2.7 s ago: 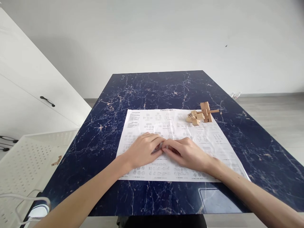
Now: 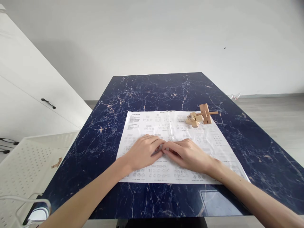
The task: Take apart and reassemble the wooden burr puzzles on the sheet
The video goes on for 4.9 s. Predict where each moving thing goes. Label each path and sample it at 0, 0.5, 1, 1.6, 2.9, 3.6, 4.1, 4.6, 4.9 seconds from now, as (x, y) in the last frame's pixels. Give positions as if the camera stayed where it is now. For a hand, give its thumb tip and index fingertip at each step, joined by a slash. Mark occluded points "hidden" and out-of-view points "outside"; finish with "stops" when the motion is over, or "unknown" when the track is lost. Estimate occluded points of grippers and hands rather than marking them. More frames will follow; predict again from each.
light notched wooden block: (194, 121) (194, 121) (194, 121) hidden (163, 144) (165, 153) (165, 156) stops
light notched wooden block: (194, 119) (194, 119) (194, 119) hidden (162, 139) (161, 152) (160, 156) (162, 159) (161, 159)
light wooden block with printed mark: (193, 118) (193, 118) (193, 118) hidden (161, 143) (169, 153) (169, 156) stops
left hand: (164, 150)/(165, 149) (164, 150)/(165, 149) (165, 150)/(166, 147) (165, 150)/(167, 146) (173, 156)/(169, 134) (174, 173)/(173, 141) (175, 174)/(172, 146) (178, 169)/(171, 142) (178, 170)/(172, 142)
right hand: (166, 151)/(165, 153) (166, 151)/(165, 153) (174, 137)/(170, 137) (181, 128)/(183, 116) (182, 148)/(175, 141) (169, 157)/(168, 160) (167, 158)/(172, 165) (168, 154)/(168, 156) (169, 154)/(169, 156)

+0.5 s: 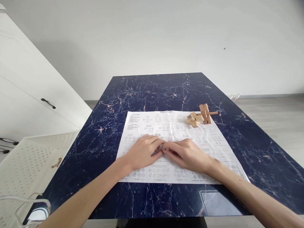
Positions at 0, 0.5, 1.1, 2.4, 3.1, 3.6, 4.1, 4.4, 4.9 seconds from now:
light notched wooden block: (194, 121) (194, 121) hidden (163, 144) (165, 153) (165, 156) (167, 157) (166, 156) (167, 152)
light notched wooden block: (194, 119) (194, 119) hidden (162, 139) (161, 152) (160, 156) (162, 159) (161, 159) (160, 151)
light wooden block with printed mark: (193, 118) (193, 118) hidden (161, 143) (169, 153) (169, 156) (171, 155) (171, 155) (170, 149)
left hand: (164, 150)/(165, 149) (165, 150)/(166, 147) (165, 150)/(167, 146) (173, 156)/(169, 134) (174, 173)/(173, 141) (175, 174)/(172, 146) (178, 169)/(171, 142) (178, 169)/(172, 142) (179, 171)/(171, 140)
right hand: (166, 151)/(165, 153) (174, 137)/(170, 137) (180, 128)/(183, 116) (182, 148)/(175, 141) (169, 157)/(168, 160) (167, 158)/(172, 165) (168, 154)/(168, 156) (169, 154)/(169, 156) (168, 153)/(170, 147)

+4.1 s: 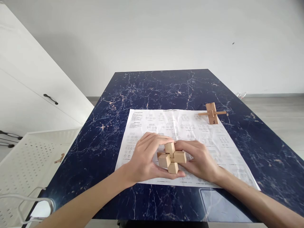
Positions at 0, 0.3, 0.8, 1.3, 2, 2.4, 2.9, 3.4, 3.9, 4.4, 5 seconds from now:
light notched wooden block: (171, 158) (171, 158) (172, 153) (168, 151) (169, 148) (164, 142) (145, 124) (142, 123) (142, 123) hidden hidden
light notched wooden block: (165, 160) (165, 160) (164, 151) (167, 142) (172, 139) (177, 135) (180, 130) (172, 134) (169, 136) (159, 132) (155, 129)
light wooden block with printed mark: (175, 156) (176, 156) (175, 150) (170, 145) (172, 141) (176, 135) (176, 128) (170, 129) (168, 133) (174, 129) (160, 129)
left hand: (183, 171)/(177, 144) (184, 172)/(178, 144) (185, 173)/(176, 141) (181, 163)/(171, 144) (180, 160)/(168, 140) (171, 153)/(162, 138) (153, 130)/(143, 123) (171, 143)/(165, 145) (172, 144)/(162, 155) (163, 135)/(154, 143) (163, 137)/(157, 125)
right hand: (172, 155)/(172, 157) (173, 155)/(173, 157) (172, 154)/(174, 148) (173, 165)/(162, 137) (176, 145)/(175, 141) (184, 136)/(182, 135) (186, 128)/(180, 129) (178, 138)/(172, 138) (175, 141)/(175, 139) (174, 133)/(180, 136) (172, 142)/(167, 137)

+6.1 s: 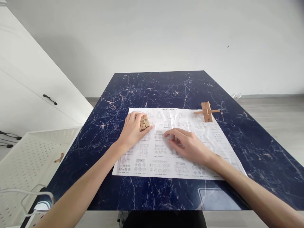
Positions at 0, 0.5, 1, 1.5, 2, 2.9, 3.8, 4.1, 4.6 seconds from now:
light notched wooden block: (142, 124) (132, 119) (131, 118) (126, 120) stops
light notched wooden block: (144, 122) (134, 117) (133, 117) (130, 117) stops
light wooden block with printed mark: (147, 121) (137, 116) (135, 115) stops
darker slotted wooden slat: (207, 111) (207, 111) (207, 111) (205, 111) (203, 110) (160, 135) (158, 140) stops
light slotted wooden slat with notch: (208, 111) (208, 111) (208, 111) hidden hidden (164, 136) (164, 140) stops
slotted wooden slat: (207, 113) (207, 113) (207, 113) (204, 110) (202, 107) (164, 134) (165, 139) stops
left hand: (152, 127)/(147, 116) (141, 120)/(132, 111) (141, 119)/(131, 107) (158, 134)/(158, 131) (158, 137)/(160, 136) (171, 157)/(166, 121) (173, 161)/(169, 127) (172, 164)/(170, 126) (172, 164)/(170, 125)
right hand: (170, 140)/(165, 137) (170, 140)/(165, 137) (172, 137)/(167, 135) (191, 120)/(195, 108) (194, 118)/(199, 108) (176, 143)/(173, 139) (171, 135)/(179, 147) (170, 136)/(179, 150) (172, 135)/(178, 150)

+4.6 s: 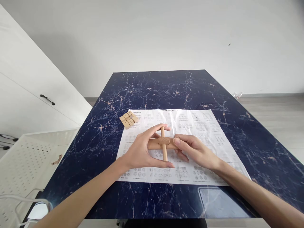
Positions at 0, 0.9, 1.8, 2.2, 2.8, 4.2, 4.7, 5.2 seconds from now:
darker slotted wooden slat: (158, 144) (158, 142) (158, 144) (156, 147) (162, 135) (149, 132) stops
light slotted wooden slat with notch: (164, 144) (164, 143) (165, 145) (165, 144) (166, 134) (169, 128) (162, 147) (159, 139)
slotted wooden slat: (164, 141) (169, 139) (170, 141) (173, 148) (168, 141) (170, 126) (164, 143) (158, 153)
left hand: (174, 170)/(172, 128) (174, 171)/(171, 127) (174, 173)/(173, 129) (173, 176)/(174, 127) (175, 162)/(167, 126) (161, 143)/(149, 115) (164, 170)/(166, 129) (164, 162)/(161, 127)
right hand: (173, 139)/(180, 155) (171, 146)/(172, 151) (172, 149)/(174, 156) unknown

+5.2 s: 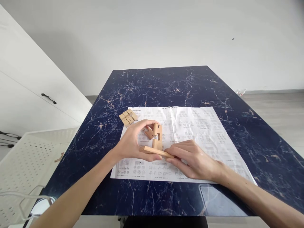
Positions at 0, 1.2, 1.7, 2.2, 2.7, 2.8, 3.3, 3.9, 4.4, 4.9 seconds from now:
darker slotted wooden slat: (149, 132) (149, 132) (149, 132) (149, 132) (149, 130) (150, 132) (149, 138) (147, 145) (130, 132) (125, 131)
light slotted wooden slat with notch: (157, 137) (163, 125) (145, 132) (141, 138) (147, 142) (149, 144) (147, 150) (146, 157) (126, 133) (120, 131)
slotted wooden slat: (157, 151) (215, 117) (168, 127) (165, 128) (155, 123) (156, 124) (158, 135) (151, 139) (133, 129) (129, 126)
left hand: (163, 161)/(160, 125) (156, 129)/(150, 141) (143, 123)/(134, 134) (142, 133)/(133, 136) (153, 134)/(154, 120) (158, 138)/(159, 120) (164, 148)/(161, 135) (159, 141)/(153, 138) (166, 158)/(165, 140) (159, 147)/(159, 128)
right hand: (168, 159)/(167, 161) (200, 134)/(198, 143) (172, 132)/(178, 141) (171, 133)/(172, 133) (172, 138)/(166, 133) (172, 138)/(166, 133) (172, 139)/(166, 135) stops

